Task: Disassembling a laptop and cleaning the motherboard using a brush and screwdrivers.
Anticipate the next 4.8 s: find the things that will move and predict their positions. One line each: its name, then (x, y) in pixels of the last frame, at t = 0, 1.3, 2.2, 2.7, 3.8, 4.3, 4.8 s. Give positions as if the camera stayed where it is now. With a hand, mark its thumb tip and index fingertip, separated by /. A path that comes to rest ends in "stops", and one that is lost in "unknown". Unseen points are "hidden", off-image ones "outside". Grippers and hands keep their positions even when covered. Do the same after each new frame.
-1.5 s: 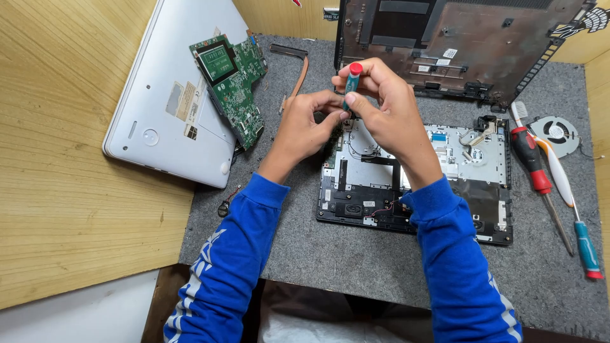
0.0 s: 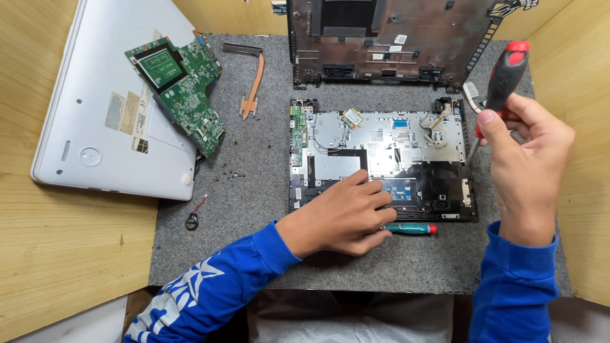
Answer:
large red and black screwdriver: (491, 110) (307, 63) (298, 67) (302, 73) (271, 81) (303, 69) (343, 37)
left hand: (388, 235)/(374, 222) (302, 115)/(305, 115) (303, 110)/(305, 112) (309, 112)/(301, 114) (311, 106)/(304, 99) (307, 101)/(310, 91) (303, 107)/(303, 113)
right hand: (483, 112)/(489, 92) (306, 67)/(322, 49) (292, 83)/(306, 61) (307, 79)/(310, 42) (291, 84)/(282, 76) (295, 81)/(293, 66) (328, 40)/(333, 31)

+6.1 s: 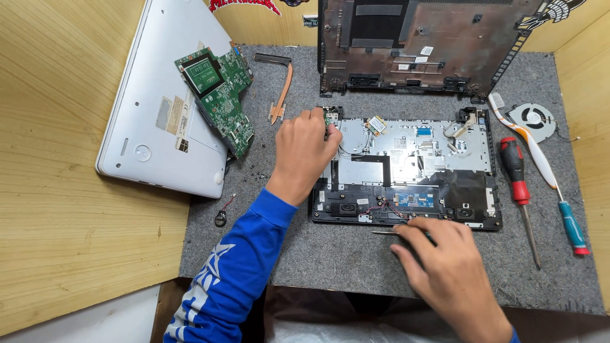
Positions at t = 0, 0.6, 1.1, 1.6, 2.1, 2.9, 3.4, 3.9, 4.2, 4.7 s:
orange and white toothbrush: (527, 139) (527, 139) (561, 123) (422, 118) (439, 133) (411, 146) (433, 134) (446, 131) (398, 153) (436, 128)
narrow green circuit board: hidden hidden (354, 150) (349, 146) (343, 142) (343, 137) (352, 131) (340, 122) (345, 133) (342, 125)
tiny green circuit board with yellow port: (330, 127) (330, 115) (357, 124) (347, 105) (295, 82) (296, 101) stops
left hand: (329, 126)/(319, 128) (321, 118)/(320, 126) (349, 123)/(356, 123) (338, 108)/(343, 101) (292, 87)/(295, 77) (353, 142)/(337, 129) (361, 134)/(363, 118) (354, 121)/(355, 116) (345, 135)/(360, 120) (346, 116)/(346, 127)
right hand: (395, 247)/(398, 228) (445, 223)/(447, 209) (565, 145)/(572, 138) (438, 132)/(431, 125) (450, 145)/(444, 137) (416, 149)/(415, 149) (437, 138)/(441, 141) (448, 137)/(455, 143) (404, 157)/(407, 158) (442, 133)/(442, 136)

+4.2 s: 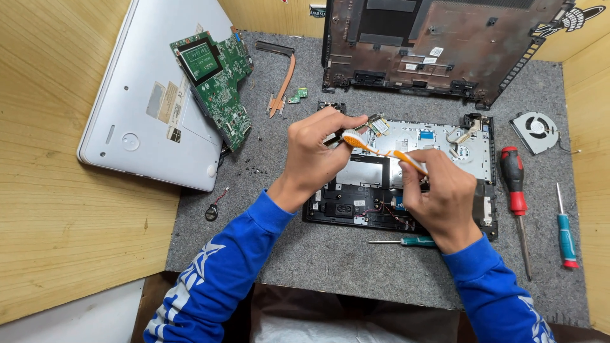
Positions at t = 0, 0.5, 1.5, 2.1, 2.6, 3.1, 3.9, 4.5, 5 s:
orange and white toothbrush: (401, 156) (442, 132) (428, 136) (420, 148) (410, 154) (401, 158) (412, 151) (369, 169) (368, 187)
narrow green circuit board: (349, 132) (347, 125) (350, 132) (296, 84) (309, 92) (336, 98) (293, 83) (309, 92) (309, 89)
left hand: (348, 134)/(365, 120) (351, 115)/(350, 126) (349, 121)/(370, 126) (295, 91)/(291, 82) (304, 99)/(298, 92) (341, 106)/(344, 97) (283, 91)/(287, 78) (300, 106)/(302, 95) (310, 109)/(301, 91)
right hand: (407, 161)/(410, 162) (447, 138)/(447, 141) (427, 138)/(433, 143) (423, 153)/(421, 150) (417, 158)/(413, 155) (407, 163)/(404, 158) (418, 154)/(419, 143) (378, 175)/(384, 181) (381, 196)/(382, 201)

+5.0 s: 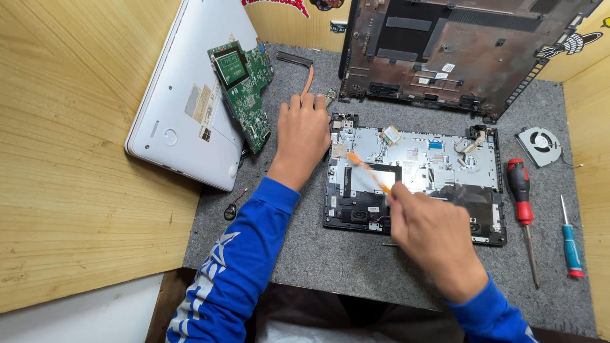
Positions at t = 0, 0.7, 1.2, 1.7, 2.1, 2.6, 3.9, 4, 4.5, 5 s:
orange and white toothbrush: (386, 190) (378, 165) (544, 189) (563, 200) (558, 204) stops
narrow green circuit board: (329, 97) (329, 98) (325, 100) (323, 95) (355, 120) (348, 132) (339, 147) (340, 143) (341, 145) (368, 160)
left hand: (327, 117)/(320, 99) (327, 118)/(320, 99) (314, 109)/(315, 95) (315, 94)/(320, 106) (352, 115)/(341, 126) (346, 129)/(353, 105) (336, 128)/(347, 120) (336, 127)/(346, 122) (340, 124)/(349, 111) (344, 108)/(364, 114)
right hand: (396, 200)/(396, 205) (386, 172)/(391, 174) (544, 214)/(564, 200) (536, 209)/(561, 201) (382, 144)/(385, 118) (361, 144)/(357, 130) (339, 171)/(333, 164) (345, 168)/(333, 155) (348, 161)/(345, 136) (374, 147)/(373, 154)

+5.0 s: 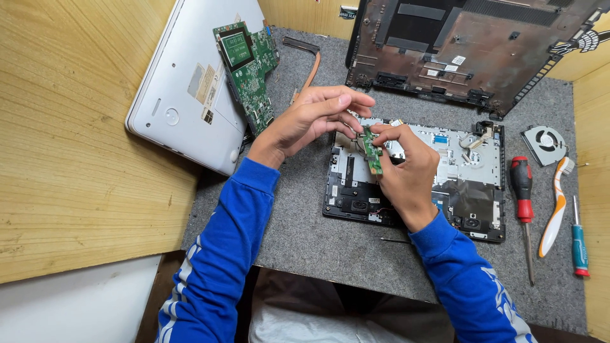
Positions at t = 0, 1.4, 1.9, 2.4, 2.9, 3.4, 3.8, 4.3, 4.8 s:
narrow green circuit board: (372, 151) (340, 141) (340, 142) (340, 142) (341, 144) (350, 142) stops
tiny green circuit board with yellow port: (325, 97) (325, 97) (325, 97) (325, 97) (325, 97) (325, 97) (325, 99) (335, 98) (342, 96)
left hand: (350, 96)/(370, 103) (339, 126)/(342, 116) (341, 128)/(343, 118) (342, 127)/(346, 117) (342, 135)/(348, 123) (308, 94)/(316, 93) (321, 110)/(312, 102) (328, 92)/(319, 101) (336, 94)/(330, 101)
right hand: (378, 138)/(377, 145) (342, 163)/(346, 129) (343, 159)/(344, 143) (349, 154)/(347, 144) (341, 159)/(343, 147) (373, 142)/(373, 130) (432, 135)/(434, 128) (519, 165)/(536, 160) (481, 218)/(495, 200)

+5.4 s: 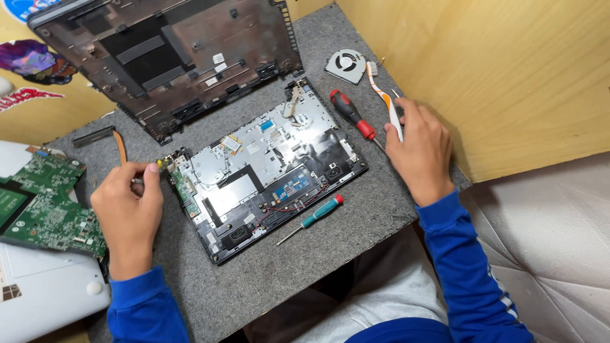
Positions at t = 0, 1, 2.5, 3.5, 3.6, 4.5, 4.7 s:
orange and white toothbrush: (388, 101) (237, 138) (377, 137) (370, 122) stops
tiny green circuit board with yellow port: (158, 165) (164, 139) (189, 166) (187, 153) stops
left hand: (151, 166)/(154, 175) (153, 142)/(170, 149) (183, 163)/(178, 180) (170, 151)/(192, 151) (185, 153)/(192, 141) (157, 152)/(162, 140) (178, 161)/(183, 139)
right hand: (390, 127)/(397, 104) (251, 140)/(255, 139) (389, 144)/(390, 131) (195, 151)/(189, 138) (196, 148)/(186, 136) (204, 146)/(200, 149) (198, 147)/(194, 152)

